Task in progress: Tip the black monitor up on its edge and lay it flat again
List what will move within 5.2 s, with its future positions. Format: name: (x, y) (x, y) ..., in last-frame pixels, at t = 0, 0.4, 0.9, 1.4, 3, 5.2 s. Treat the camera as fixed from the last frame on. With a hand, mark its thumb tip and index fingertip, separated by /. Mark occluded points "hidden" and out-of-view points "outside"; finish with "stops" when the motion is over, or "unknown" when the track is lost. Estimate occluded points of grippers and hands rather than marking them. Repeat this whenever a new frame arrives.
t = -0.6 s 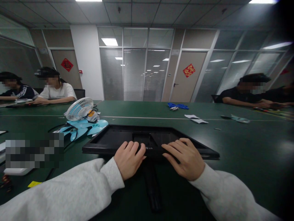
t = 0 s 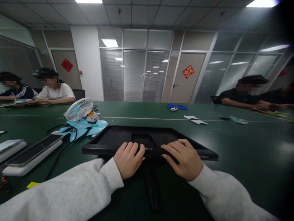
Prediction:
left hand: (142, 155)/(143, 146) (143, 155)/(144, 146) (147, 152)/(147, 144) (146, 155)/(146, 147) (157, 163)/(158, 150) (143, 131)/(141, 128)
right hand: (165, 154)/(162, 148) (166, 154)/(163, 147) (166, 150)/(165, 145) (166, 153)/(164, 148) (161, 150)/(158, 146) (141, 132)/(141, 128)

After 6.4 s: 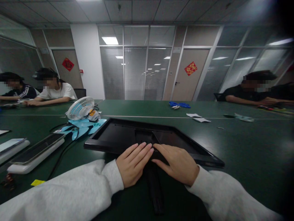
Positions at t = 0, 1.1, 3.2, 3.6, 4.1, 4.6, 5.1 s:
black monitor housing with stand neck: (149, 138) (187, 130) (210, 134) (213, 132) (186, 128) (150, 133) (148, 136)
black monitor bezel frame: (149, 136) (188, 128) (215, 131) (218, 130) (192, 125) (156, 127) (152, 129)
left hand: (143, 164)/(153, 151) (138, 164)/(141, 151) (137, 165)/(140, 153) (139, 166)/(141, 153) (139, 165)/(143, 151) (141, 167)/(153, 151) (141, 165)/(151, 150)
right hand: (154, 159)/(154, 147) (175, 133)/(180, 130) (201, 133)/(206, 131) (203, 134)/(203, 130) (179, 135)/(176, 128) (162, 147)/(153, 139) (159, 158)/(151, 144)

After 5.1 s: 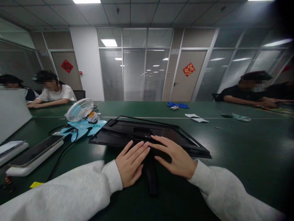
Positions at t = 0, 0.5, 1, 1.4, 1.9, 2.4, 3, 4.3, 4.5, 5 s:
black monitor bezel frame: (151, 129) (150, 132) (150, 132) (150, 131) (148, 129) (152, 133) (153, 134) (148, 136) stops
left hand: (140, 164)/(150, 149) (137, 169)/(151, 153) (135, 169)/(151, 154) (136, 167)/(150, 150) (138, 163)/(148, 147) stops
right hand: (158, 157)/(150, 144) (161, 161)/(150, 148) (164, 143)/(162, 138) (161, 147)/(165, 143) (163, 145)/(167, 142) (166, 143)/(170, 141) (169, 142)/(172, 142) (165, 146)/(166, 143) (165, 147)/(166, 144) (164, 151)/(166, 147)

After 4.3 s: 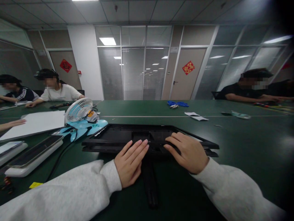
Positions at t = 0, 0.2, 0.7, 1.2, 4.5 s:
left hand: (139, 162)/(149, 147) (139, 162)/(149, 147) (139, 163)/(149, 148) (138, 160)/(145, 144) (142, 128)/(140, 126)
right hand: (165, 145)/(166, 142) (165, 146)/(166, 143) (164, 150)/(166, 146) (158, 158)/(150, 143) (144, 127)/(139, 123)

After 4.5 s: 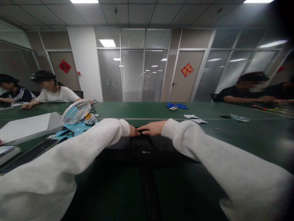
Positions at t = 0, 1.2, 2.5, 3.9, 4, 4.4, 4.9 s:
black monitor housing with stand neck: (144, 142) (147, 143) (204, 136) stops
black monitor bezel frame: (144, 141) (147, 143) (205, 134) (223, 134) (223, 134) (221, 136) (215, 135)
left hand: (141, 135)/(139, 133) (138, 172)/(150, 156) (134, 173)/(138, 160) stops
right hand: (143, 134)/(137, 130) (155, 160)/(153, 148) (196, 135)/(199, 133) (210, 132)/(222, 140) (210, 133)/(220, 140) (208, 133)/(216, 141) (196, 140)/(198, 134)

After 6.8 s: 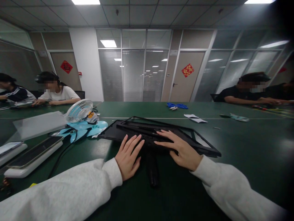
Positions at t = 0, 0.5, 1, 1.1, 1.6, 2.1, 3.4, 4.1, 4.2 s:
black monitor bezel frame: (161, 129) (162, 130) (162, 130) (161, 129) (154, 130) (154, 131) (155, 132) stops
right hand: (175, 151)/(156, 143) (167, 149)/(158, 137) (168, 141)/(167, 136) (167, 141)/(168, 136) (164, 145)/(168, 138) (166, 144)/(170, 138) (166, 143)/(168, 139) (169, 142)/(170, 137) (169, 142)/(170, 138)

